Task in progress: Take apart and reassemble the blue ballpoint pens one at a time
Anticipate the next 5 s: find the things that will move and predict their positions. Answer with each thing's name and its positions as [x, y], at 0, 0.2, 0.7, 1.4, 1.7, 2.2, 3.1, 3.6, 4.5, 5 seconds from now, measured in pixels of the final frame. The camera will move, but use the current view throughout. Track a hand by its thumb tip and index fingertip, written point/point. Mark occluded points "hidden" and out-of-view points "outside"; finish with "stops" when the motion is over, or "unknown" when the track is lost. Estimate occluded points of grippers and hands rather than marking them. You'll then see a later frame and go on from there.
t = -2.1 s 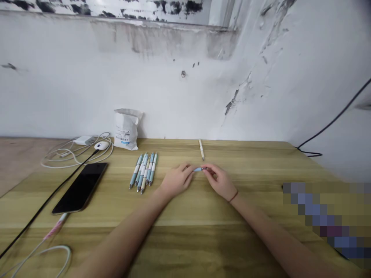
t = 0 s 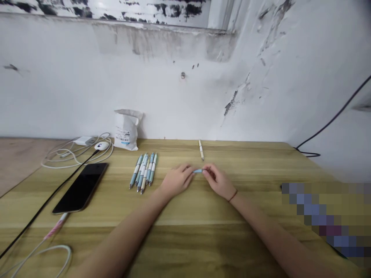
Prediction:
light blue ballpoint pen: [194, 171] [193, 171] [193, 171] [193, 171] [193, 171] [194, 172] [203, 155] [215, 152] [204, 149] [204, 150]
teal ballpoint pen: [150, 168] [150, 168] [150, 168] [150, 168] [150, 168] [150, 168] [150, 168] [150, 168] [150, 168] [164, 168]
left hand: [194, 175]/[197, 169] [193, 175]/[197, 169] [193, 175]/[197, 169] [193, 175]/[197, 169] [194, 175]/[197, 169] [193, 175]/[198, 169] [190, 169]/[193, 159] [189, 172]/[190, 166] [188, 172]/[190, 166] [164, 160]/[162, 158]
right hand: [204, 172]/[203, 172] [205, 170]/[204, 175] [205, 171]/[203, 170] [204, 172]/[203, 172] [204, 172]/[203, 173] [203, 173]/[202, 172] [220, 162]/[218, 164] [219, 161]/[221, 167] [208, 157]/[209, 161] [208, 163]/[206, 162]

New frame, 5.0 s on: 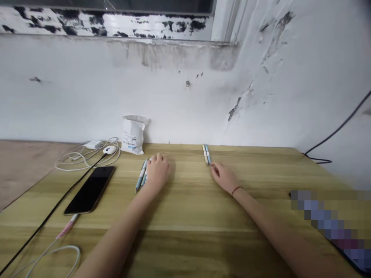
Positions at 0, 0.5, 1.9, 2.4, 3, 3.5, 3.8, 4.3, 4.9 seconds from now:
teal ballpoint pen: [168, 172] [182, 172] [199, 174] [197, 175] [198, 173] stops
left hand: [169, 165]/[167, 163] [179, 164]/[181, 157] [189, 174]/[196, 170] [192, 176]/[192, 174] [192, 175]/[192, 174] [192, 175]/[193, 173] [191, 174]/[191, 173] [191, 175]/[195, 172] [192, 174]/[196, 167]
right hand: [213, 169]/[210, 167] [205, 177]/[203, 177] [208, 181]/[204, 184] [212, 177]/[206, 175] [215, 174]/[211, 177] [218, 176]/[210, 175] [216, 176]/[210, 174] [214, 175]/[210, 176] [212, 176]/[209, 176]

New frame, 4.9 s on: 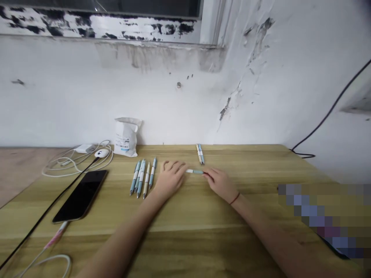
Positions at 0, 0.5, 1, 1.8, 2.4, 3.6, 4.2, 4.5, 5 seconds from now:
teal ballpoint pen: [190, 171] [191, 175] [191, 178] [190, 179] stops
left hand: [186, 174]/[190, 167] [187, 178]/[191, 173] [191, 180]/[192, 177] [192, 182]/[193, 177] [190, 181]/[196, 175] [190, 180]/[195, 174] [189, 179]/[189, 176] stops
right hand: [205, 175]/[202, 175] [202, 175]/[199, 176] [199, 178]/[197, 177] stops

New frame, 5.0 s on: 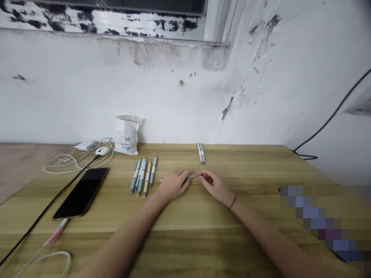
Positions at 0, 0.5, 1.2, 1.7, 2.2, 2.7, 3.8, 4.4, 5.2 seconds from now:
teal ballpoint pen: [189, 177] [189, 174] [191, 176] [184, 168] [176, 160] [180, 164] [189, 172] stops
small metal pen tip: [199, 175] [199, 174] [195, 188] hidden hidden hidden hidden hidden [197, 174]
left hand: [191, 179]/[191, 176] [186, 177]/[194, 170] [188, 178]/[195, 173] [181, 172]/[188, 166] [176, 165]/[179, 158] [181, 168]/[184, 161] [190, 175]/[193, 169] stops
right hand: [201, 177]/[198, 177] [202, 177]/[198, 176] [201, 178]/[199, 176] [187, 195]/[183, 180] [183, 190]/[173, 185] [202, 172]/[194, 169] [202, 168]/[204, 168] [199, 170]/[200, 171] [198, 174]/[196, 177]

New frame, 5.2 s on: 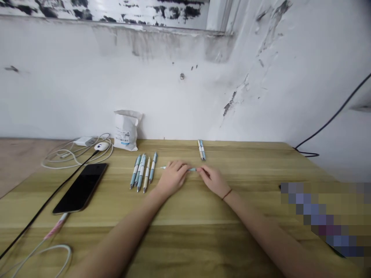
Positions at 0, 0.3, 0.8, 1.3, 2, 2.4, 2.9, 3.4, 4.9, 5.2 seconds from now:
teal ballpoint pen: [187, 170] [187, 169] [187, 171] [187, 163] [184, 161] [218, 148] [206, 149] stops
light blue ballpoint pen: [153, 167] [153, 167] [153, 167] [153, 167] [153, 167] [153, 167] [153, 167] hidden [193, 171] [190, 170]
left hand: [189, 172]/[192, 168] [188, 171]/[191, 168] [188, 172]/[191, 170] [188, 167]/[185, 168] [182, 159]/[185, 160] [203, 165]/[202, 153] [205, 160]/[205, 152] [178, 155]/[176, 151] [184, 172]/[183, 172] [186, 174]/[187, 169]
right hand: [198, 170]/[196, 173] [198, 170]/[197, 172] [197, 172]/[196, 173] [203, 168]/[201, 167] [198, 170]/[196, 176] [224, 153]/[222, 160] [209, 156]/[210, 159] [207, 160]/[204, 157] [209, 172]/[206, 177] [204, 172]/[200, 172]

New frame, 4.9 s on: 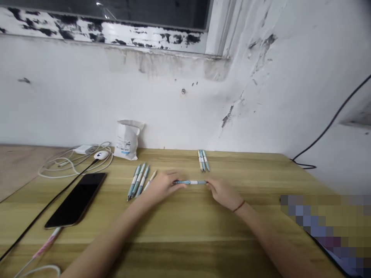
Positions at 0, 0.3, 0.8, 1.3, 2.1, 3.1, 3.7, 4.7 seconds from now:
left hand: [185, 184]/[184, 184] [187, 185]/[187, 180] [188, 188]/[190, 183] [189, 190]/[190, 185] [189, 191]/[192, 185] [188, 187]/[187, 187] [186, 185]/[188, 182] [189, 187]/[190, 185]
right hand: [209, 184]/[206, 189] [204, 184]/[200, 183] [201, 183]/[200, 190] [201, 183]/[200, 185] [199, 185]/[198, 188] [203, 181]/[202, 179] stops

